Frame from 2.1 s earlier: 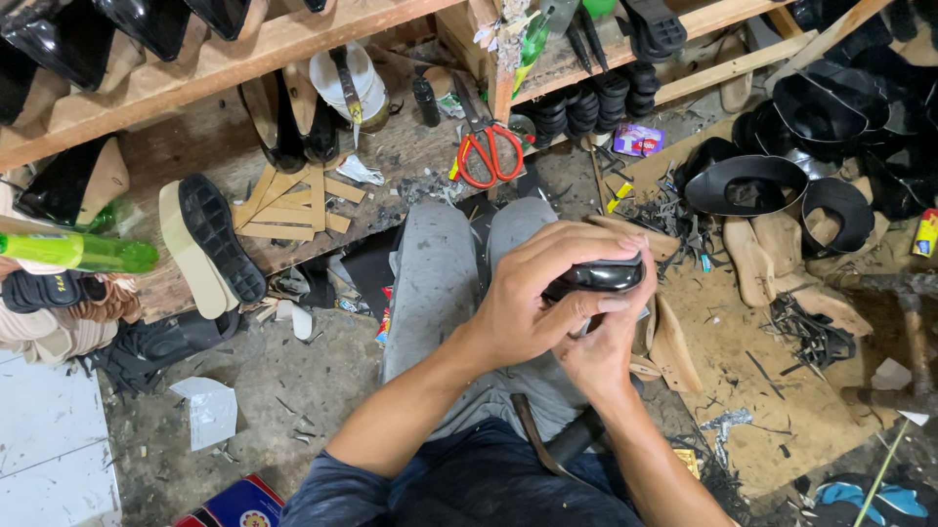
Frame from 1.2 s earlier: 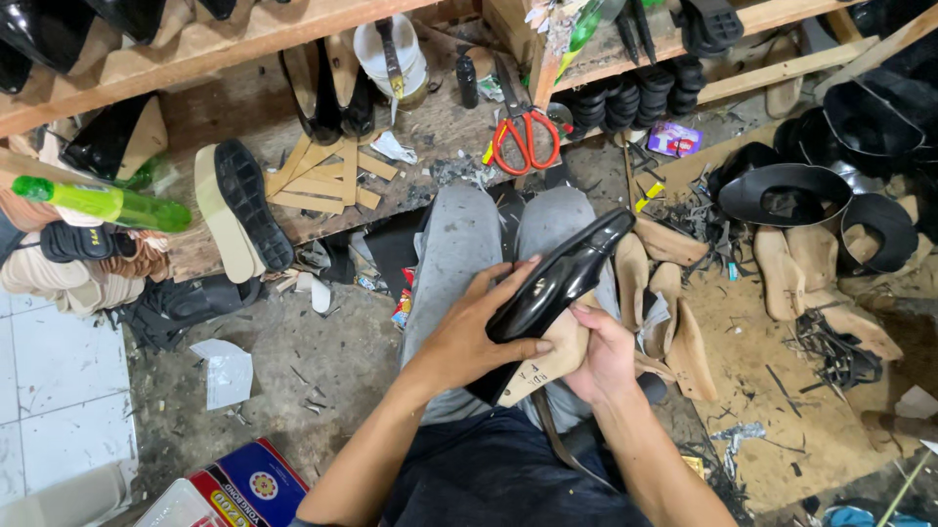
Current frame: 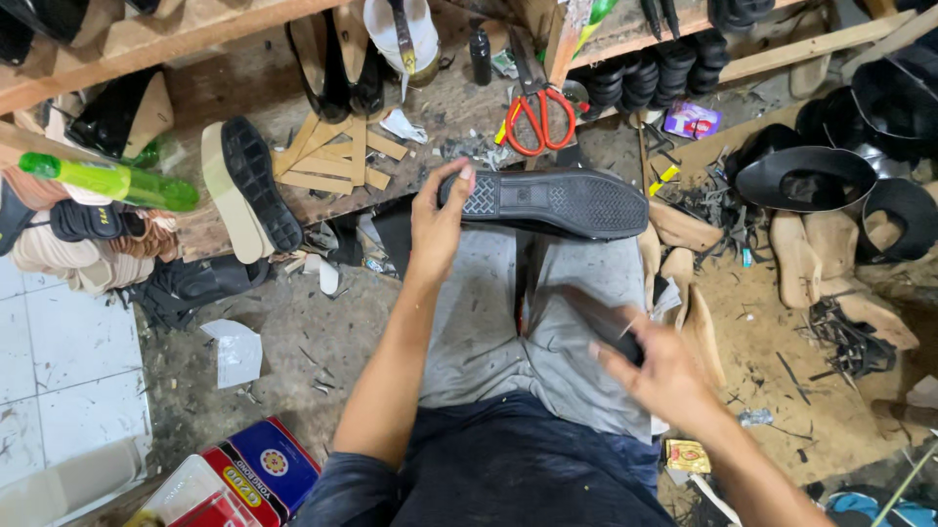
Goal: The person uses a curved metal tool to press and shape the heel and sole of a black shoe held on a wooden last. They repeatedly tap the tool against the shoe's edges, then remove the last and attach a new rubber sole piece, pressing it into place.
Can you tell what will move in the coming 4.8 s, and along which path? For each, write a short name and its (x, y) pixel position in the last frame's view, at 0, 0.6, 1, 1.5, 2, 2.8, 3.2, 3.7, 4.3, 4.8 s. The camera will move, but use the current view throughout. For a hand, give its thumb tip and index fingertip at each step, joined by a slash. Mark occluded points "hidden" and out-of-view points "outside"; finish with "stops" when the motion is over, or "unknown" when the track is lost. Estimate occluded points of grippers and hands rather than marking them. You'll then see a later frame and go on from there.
glossy black shoe on a wooden last: (545, 202) (534, 202) (534, 205) (522, 203) (524, 208) (525, 207) (528, 206) (530, 202) (535, 202) (553, 204)
curved metal hammer with black handle: (594, 319) (634, 232) (633, 241) (571, 237) (566, 265) (712, 245) (600, 212) (588, 246) (683, 267) (662, 246)
left hand: (471, 172)/(465, 156) (458, 171)/(460, 163) (456, 176)/(455, 167) (448, 181)/(445, 172) (442, 186)/(438, 176) (437, 183)/(437, 179) (442, 181)/(441, 177) (446, 183)/(442, 176) (382, 178)/(450, 169) (376, 259)/(389, 254)
right hand: (598, 351)/(611, 324) (608, 265)/(619, 266) (617, 256)/(636, 249) (557, 275)/(562, 279) (525, 270)/(532, 259) (608, 261)/(623, 245) (593, 263)/(604, 266) (550, 280)/(554, 281) (636, 285)/(631, 281) (638, 276)/(628, 294)

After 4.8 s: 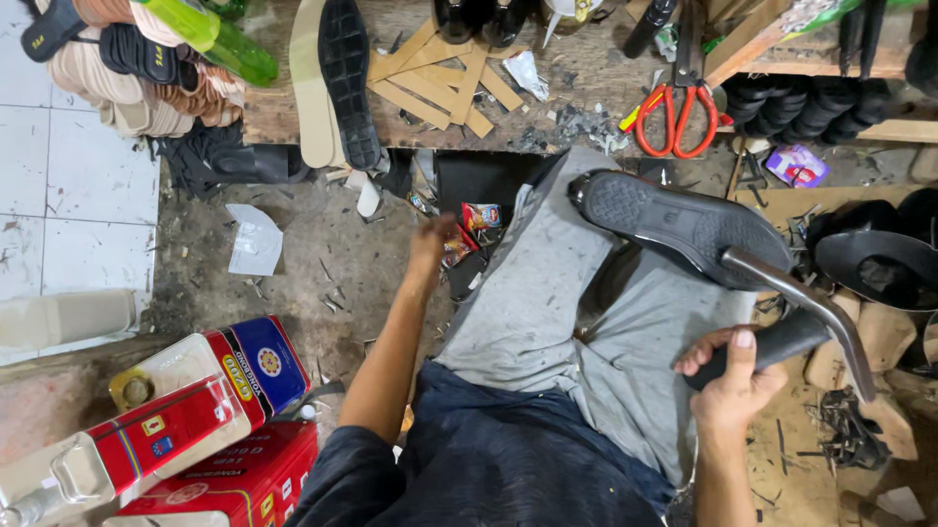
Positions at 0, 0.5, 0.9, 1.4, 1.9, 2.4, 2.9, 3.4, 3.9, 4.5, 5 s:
glossy black shoe on a wooden last: (680, 225) (680, 225) (680, 225) (680, 225) (650, 211) (644, 211) (645, 212) (646, 207) (650, 204) (632, 232) (638, 243)
curved metal hammer with black handle: (803, 319) (841, 188) (840, 138) (865, 172) hidden hidden outside hidden hidden outside outside
red snack wrappers: (469, 231) (463, 221) (436, 312) hidden hidden hidden hidden hidden hidden hidden hidden
left hand: (448, 206)/(461, 204) (511, 234)/(518, 212) (469, 283)/(468, 264) (448, 258)/(445, 249) (615, 183)/(594, 133) (607, 192)/(586, 146) (610, 232)/(589, 148) (606, 228)/(582, 145) (606, 225)/(586, 144) (533, 183)/(585, 157) (551, 169)/(582, 185)
right hand: (744, 332)/(718, 343) (735, 325)/(717, 333) (735, 313)/(721, 316) (722, 311)/(705, 319) (806, 359)/(809, 348) (824, 373)/(799, 368) (728, 317)/(734, 324) (762, 355)/(761, 331) (634, 315)/(652, 288) (712, 426)/(709, 425) (680, 407)/(687, 411)

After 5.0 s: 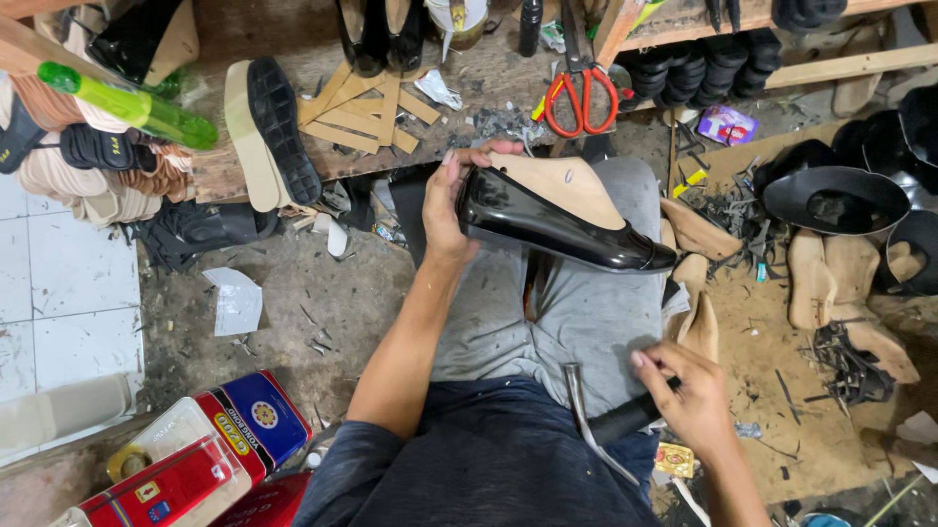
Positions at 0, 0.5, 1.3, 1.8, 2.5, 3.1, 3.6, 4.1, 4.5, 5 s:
glossy black shoe on a wooden last: (560, 215) (548, 226) (545, 331) (536, 311) (530, 193) (300, 36) (309, 18) stops
glossy black shoe on a wooden last: (144, 37) (144, 37) (144, 37) (144, 37) (144, 37) (144, 37) (144, 37) (188, 62) (226, 84) (278, 115)
left hand: (451, 160)/(484, 168) (433, 188)/(471, 170) (563, 298)/(576, 247) (544, 238)/(555, 224) (526, 264)/(510, 224) (324, 45)/(289, 14) outside (171, 3)/outside outside (292, 151)/(256, 145)
right hand: (635, 360)/(644, 363) (639, 343)/(633, 325) (562, 343)/(575, 285) (516, 390)/(580, 310) (551, 315)/(600, 217) (611, 262)/(613, 244) (598, 255)/(596, 245) (595, 261)/(589, 255) (587, 259)/(578, 247) (591, 248)/(583, 238)

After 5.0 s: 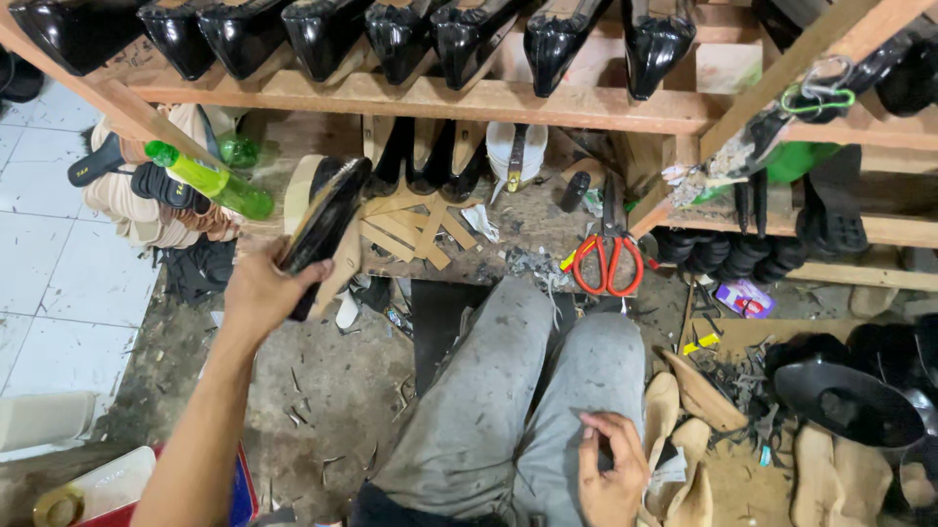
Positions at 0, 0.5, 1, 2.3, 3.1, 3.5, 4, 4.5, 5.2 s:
curved metal hammer with black handle: outside outside outside (699, 419) (704, 444) (625, 402) (666, 445) (606, 524) outside
glossy black shoe on a wooden last: (328, 234) (552, 400) (556, 426) (557, 409) (555, 418) (548, 421) (553, 430) (556, 421) (547, 405)
left hand: (329, 268)/(300, 251) (510, 464)/(491, 377) (560, 403)/(563, 358) (587, 374)/(594, 333) (586, 376)/(590, 332) (584, 376)/(590, 334) (566, 353)/(599, 333) (553, 308)/(597, 331) (546, 363)/(548, 321)
right hand: (593, 428)/(587, 416) (552, 396)/(583, 352) (573, 431)/(605, 394) (638, 436)/(644, 425) (633, 413)/(639, 413) (609, 417)/(623, 408) (626, 458)/(627, 452) (582, 493)/(593, 493) outside/(638, 519)

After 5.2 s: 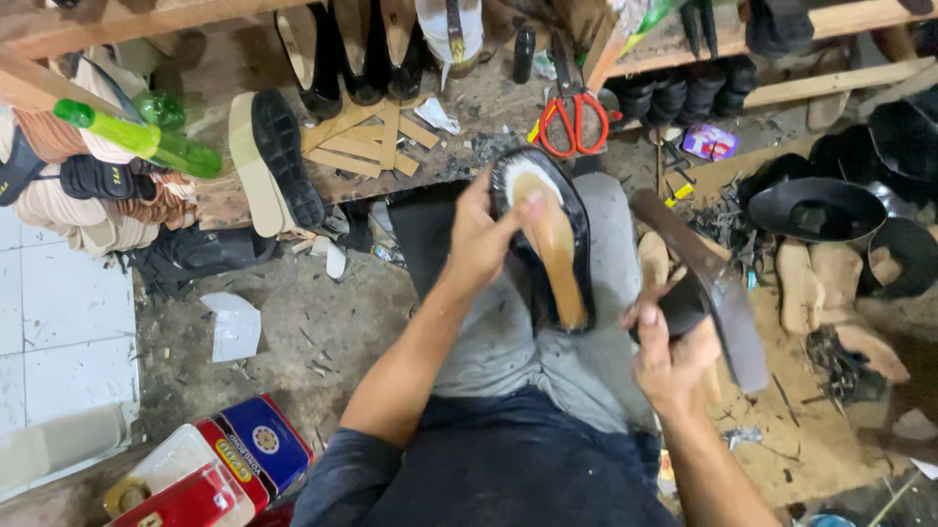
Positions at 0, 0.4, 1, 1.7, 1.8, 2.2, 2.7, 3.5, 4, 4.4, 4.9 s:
curved metal hammer with black handle: (703, 290) (913, 377) (676, 252) (603, 425) (607, 424) (589, 416) stops
glossy black shoe on a wooden last: (547, 239) (523, 200) (529, 191) (535, 229) (557, 251) (549, 245) (549, 245) (549, 245) (538, 257) (544, 252) (520, 175)
black rubber sole: (287, 160) (287, 160) (287, 160) (287, 160) (287, 160) (287, 160) (285, 147) (325, 171) (625, 171) (735, 155) (716, 154)
left hand: (536, 199)/(529, 164) (455, 180)/(451, 170) (460, 176)/(454, 165) (536, 183)/(543, 140) (580, 204)/(581, 138) (475, 183)/(468, 153) (316, 186)/(304, 171) (326, 196)/(324, 174) (540, 179)/(529, 152) (540, 223)/(527, 189) (523, 145)/(506, 90)
right hand: (648, 307)/(648, 304) (809, 385)/(814, 327) (644, 294)/(650, 287) (628, 380)/(642, 385) (629, 349)/(650, 359) (595, 274)/(611, 289) (567, 263)/(583, 278) (576, 260)/(574, 277) (660, 171)/(653, 158) (739, 154)/(711, 128) (714, 132)/(666, 101)

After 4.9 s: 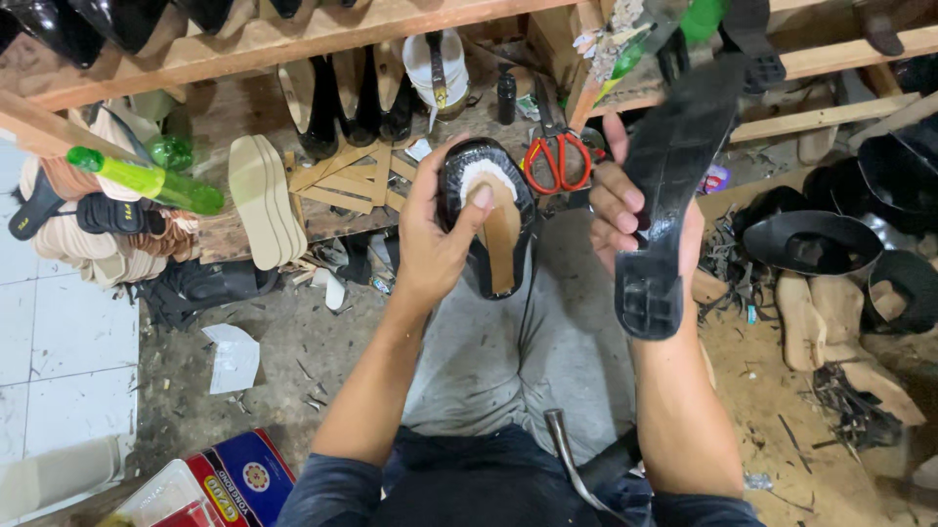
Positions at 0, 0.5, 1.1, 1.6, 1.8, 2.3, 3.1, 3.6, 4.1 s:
glossy black shoe on a wooden last: (490, 217) (491, 191) (496, 209) (498, 209) (497, 217) (477, 227) (464, 194) (461, 198) (461, 205)
black rubber sole: (671, 198) (514, 243) (502, 235) (504, 235) (500, 239) (468, 233) (464, 193) (456, 198) (456, 206)
left hand: (488, 190)/(472, 140) (491, 190)/(496, 132) (508, 192)/(501, 141) (509, 190)/(505, 145) (505, 193)/(505, 151) (462, 174)/(465, 141) (437, 104)/(444, 87) (429, 117)/(436, 93) (469, 191)/(431, 129)
right hand: (669, 177)/(622, 148) (547, 249)/(536, 232) (537, 246)/(528, 231) (537, 244)/(529, 233) (532, 245)/(521, 237) (494, 236)/(485, 229) (484, 198)/(478, 210) (478, 206)/(475, 225) (482, 215)/(474, 227)

